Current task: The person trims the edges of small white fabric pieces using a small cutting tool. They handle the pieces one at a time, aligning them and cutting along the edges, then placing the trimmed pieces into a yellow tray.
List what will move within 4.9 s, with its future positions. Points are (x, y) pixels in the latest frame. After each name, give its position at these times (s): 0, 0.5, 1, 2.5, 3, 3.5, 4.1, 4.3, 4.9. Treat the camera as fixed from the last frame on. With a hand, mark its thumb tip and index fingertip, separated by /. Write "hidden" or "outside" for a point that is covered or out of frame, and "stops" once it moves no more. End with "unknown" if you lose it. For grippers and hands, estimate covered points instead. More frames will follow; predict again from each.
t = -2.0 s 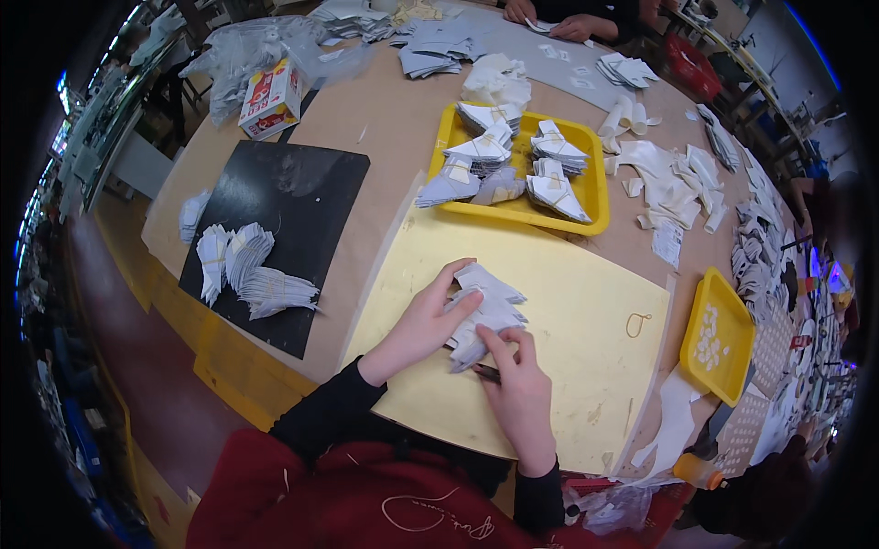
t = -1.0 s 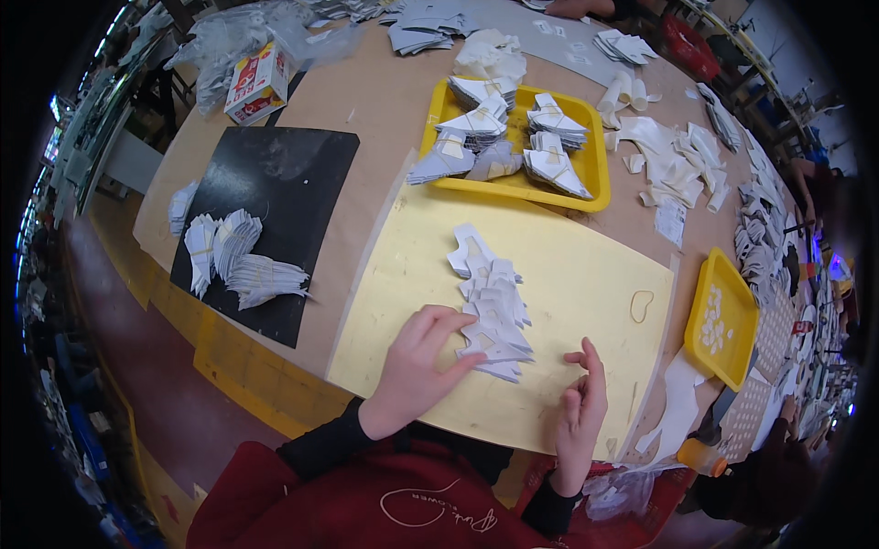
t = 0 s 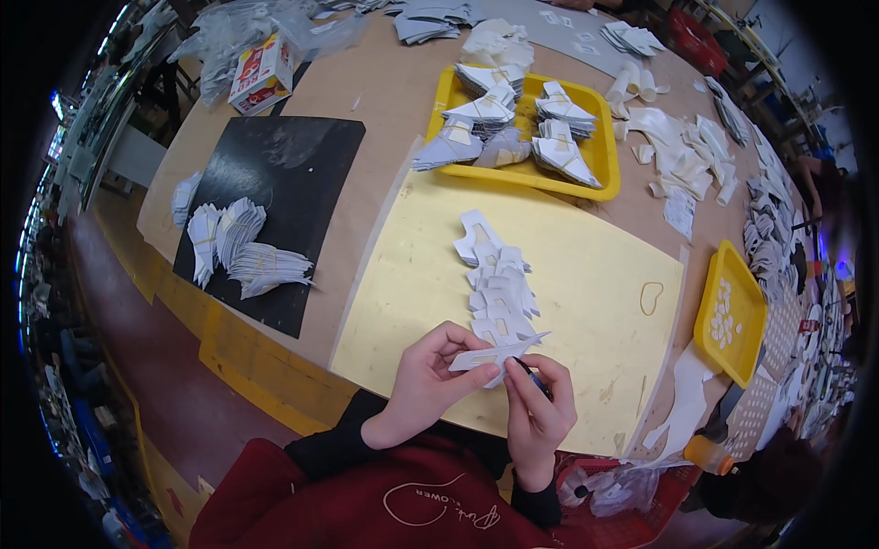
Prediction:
small black thread snips: (536, 379) (516, 369) (511, 363) (535, 382) (518, 378) (506, 375) (502, 389) (502, 382) (509, 369)
white fabric piece with cutout: (494, 355) (485, 363) (490, 355) (420, 310) stops
white fabric piece with cutout: hidden hidden hidden (496, 352) (480, 367) (479, 373) (465, 352) (473, 354) (477, 353)
left hand: (490, 370)/(482, 348) (493, 373)/(483, 351) (489, 370)/(477, 343) (486, 363)/(473, 330) (472, 382)/(472, 354) (480, 389)/(460, 359) (463, 364)/(451, 330) (469, 365)/(459, 332) (472, 369)/(462, 324)
right hand: (505, 379)/(509, 361) (507, 376)/(510, 358) (499, 376)/(504, 356) (521, 382)/(531, 358) (495, 386)/(498, 370) (490, 387)/(495, 373) (504, 397)/(499, 376) (485, 394)/(486, 378) (495, 382)/(499, 365)

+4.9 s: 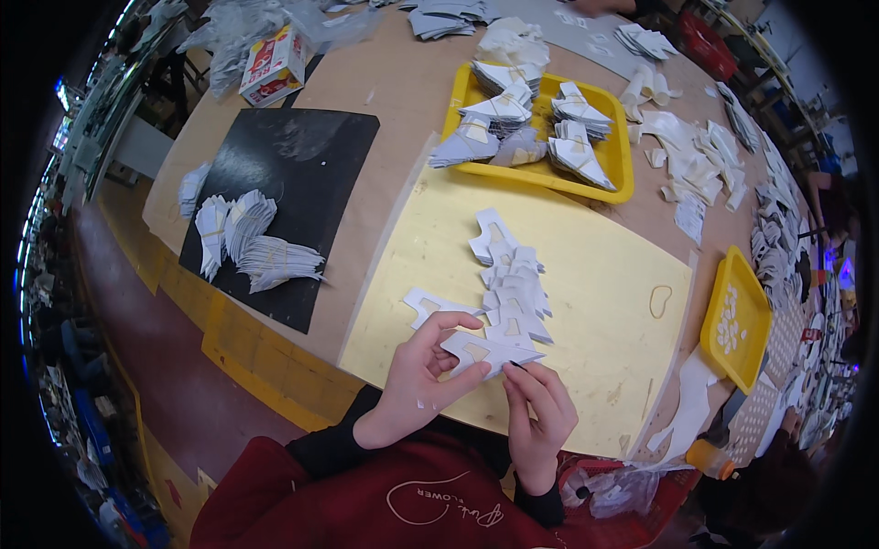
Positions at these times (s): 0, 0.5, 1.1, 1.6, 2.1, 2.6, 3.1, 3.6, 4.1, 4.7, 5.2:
small black thread snips: (521, 369) (520, 371) (519, 372) (519, 369) (522, 383) (520, 377) (518, 370) (518, 370) (522, 371) (525, 390) (528, 394)
left hand: (484, 368)/(475, 323) (487, 375)/(476, 333) (486, 377)/(475, 334) (490, 379)/(474, 336) (487, 374)/(475, 330) (477, 355)/(465, 311) (486, 376)/(477, 329) (485, 379)/(475, 334) (489, 375)/(477, 332) (489, 382)/(472, 341) (489, 382)/(471, 343)
right hand: (506, 382)/(511, 365) (500, 385)/(506, 369) (502, 386)/(508, 372) (503, 384)/(507, 367) (515, 395)/(516, 376) (483, 411)/(479, 392) (501, 385)/(509, 372) (499, 383)/(506, 369) (504, 384)/(511, 372) stops

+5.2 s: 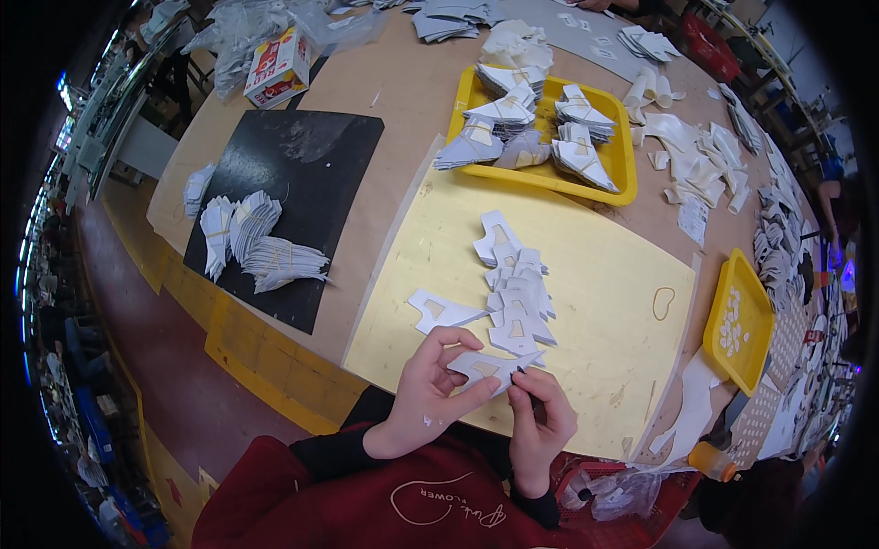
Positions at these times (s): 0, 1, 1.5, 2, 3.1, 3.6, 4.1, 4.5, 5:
small black thread snips: (532, 395) (526, 390) (536, 394) (555, 382) (543, 394) (533, 373) (527, 375) (525, 373) (498, 382)
white fabric piece with cutout: (492, 366) (491, 369) (494, 365) (432, 305) (418, 284) stops
white fabric piece with cutout: hidden hidden hidden (514, 337) (508, 385) (485, 350) (489, 351) (490, 353) (476, 318)
left hand: (492, 384)/(475, 344) (491, 386)/(473, 344) (492, 381)/(474, 339) (414, 314)/(413, 283) (519, 417)/(541, 387) (502, 368)/(510, 349) (503, 367)/(505, 346) (503, 367)/(507, 342) (475, 331)/(467, 317)
right hand: (511, 389)/(514, 376) (508, 389)/(516, 372) (518, 387)/(520, 372) (535, 371)/(545, 358) (526, 382)/(516, 376) (521, 377)/(531, 345) (515, 377)/(522, 356) (517, 379)/(518, 359) (479, 395)/(480, 382)

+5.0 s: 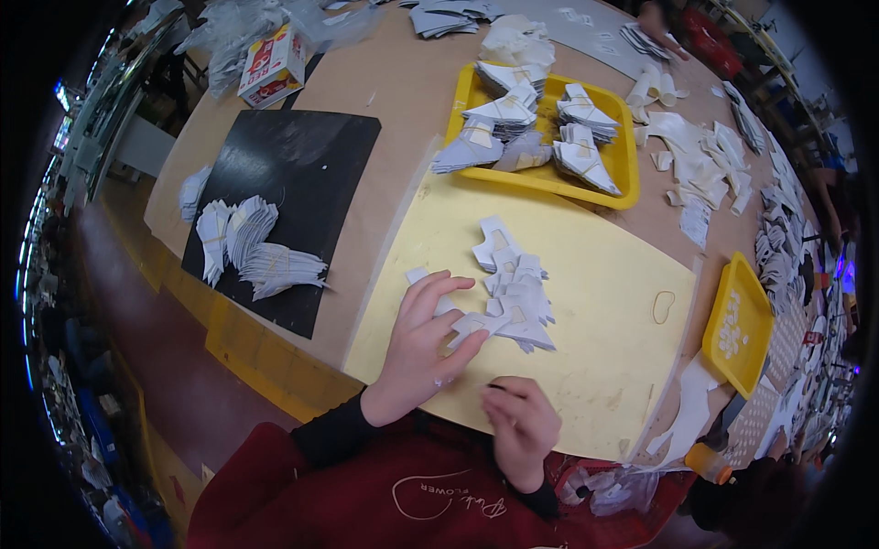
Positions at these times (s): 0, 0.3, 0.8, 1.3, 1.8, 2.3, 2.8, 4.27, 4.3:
small black thread snips: (497, 388) (477, 392) (565, 373) (569, 389) (525, 385) (521, 385) (528, 377) (527, 396) (527, 394)
white fabric piece with cutout: (475, 327) (448, 318) (433, 296) stops
white fabric piece with cutout: hidden hidden (515, 326) (517, 361) (499, 350) (500, 357) (501, 360) stops
left hand: (474, 337)/(467, 322) (452, 333)/(436, 320) (470, 346)/(470, 301) (499, 366)/(500, 333) (493, 371)/(502, 354) (494, 375)/(510, 347) (496, 384)/(506, 357) stops
right hand: (479, 401)/(479, 389) (461, 401)/(449, 370) (537, 357)/(547, 354) (534, 383)/(536, 363) (508, 384)/(525, 357) (506, 385)/(517, 368) (509, 381)/(516, 368) (510, 394)/(515, 375) (510, 395)/(515, 376)

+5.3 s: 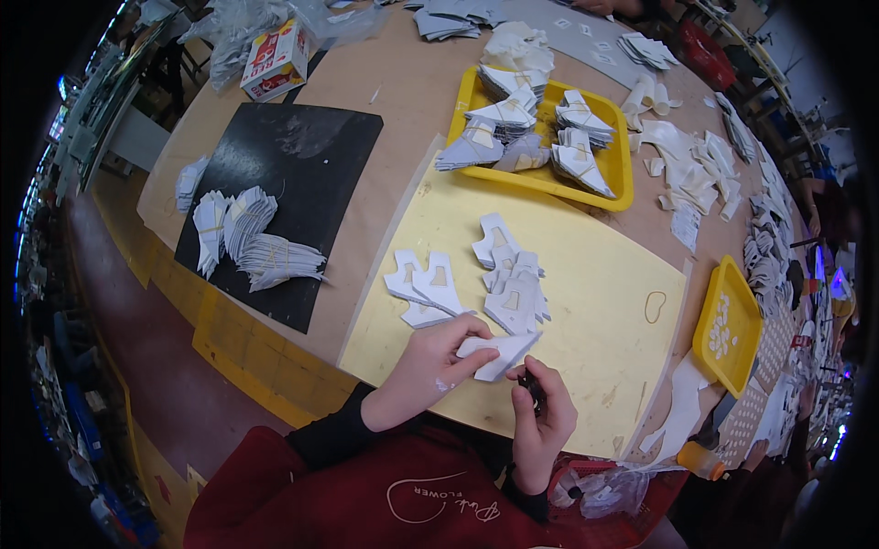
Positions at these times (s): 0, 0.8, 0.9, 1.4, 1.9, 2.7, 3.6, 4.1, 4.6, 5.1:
small black thread snips: (532, 387) (550, 388) (555, 389) (566, 398) (539, 381) (514, 391) (518, 383) (518, 384) (517, 385) (506, 388)
white fabric piece with cutout: (497, 354) (502, 371) (496, 372) (508, 396) (494, 368) (490, 371) stops
left hand: (487, 359)/(482, 345) (490, 369)/(481, 359) (487, 365)/(477, 355) (494, 397)/(506, 384) (486, 365)/(497, 353) (482, 376)/(497, 363) (483, 379)/(495, 364) (485, 380)/(496, 365) (483, 381)/(496, 366) (477, 377)/(497, 360)
right hand: (514, 389)/(525, 360) (521, 381)/(551, 345) (521, 383)/(553, 348) (530, 387)/(544, 369) (517, 386)/(538, 350) (500, 392)/(508, 377) (497, 392)/(503, 379) stops

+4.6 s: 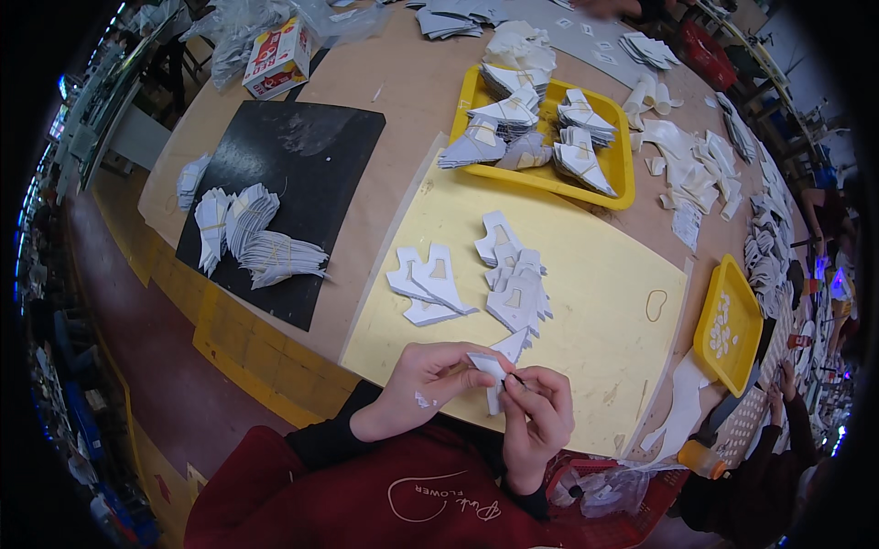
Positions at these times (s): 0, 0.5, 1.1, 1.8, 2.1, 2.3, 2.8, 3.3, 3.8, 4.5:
small black thread snips: (519, 383) (508, 385) (508, 384) (514, 388) (521, 388) (519, 390) (481, 401) (530, 385) (519, 378) (522, 376)
white fabric piece with cutout: (490, 372) (490, 372) (490, 370) (492, 370) (494, 372) (494, 372) (502, 352) (493, 366) stops
left hand: (486, 378)/(498, 364) (480, 374)/(499, 357) (482, 374)/(500, 356) (488, 377)/(500, 356) (487, 376)/(499, 356) (486, 375)/(499, 355) (492, 354)/(484, 350) (484, 366)/(499, 352) (488, 374)/(502, 360) (490, 377)/(501, 365)
right hand: (502, 392)/(507, 381) (502, 391)/(505, 379) (499, 390)/(506, 373) (503, 391)/(507, 374) (506, 386)/(509, 372) (508, 386)/(509, 372) (462, 410)/(451, 396) (509, 385)/(525, 369) (500, 388)/(510, 380) (500, 389)/(510, 381)

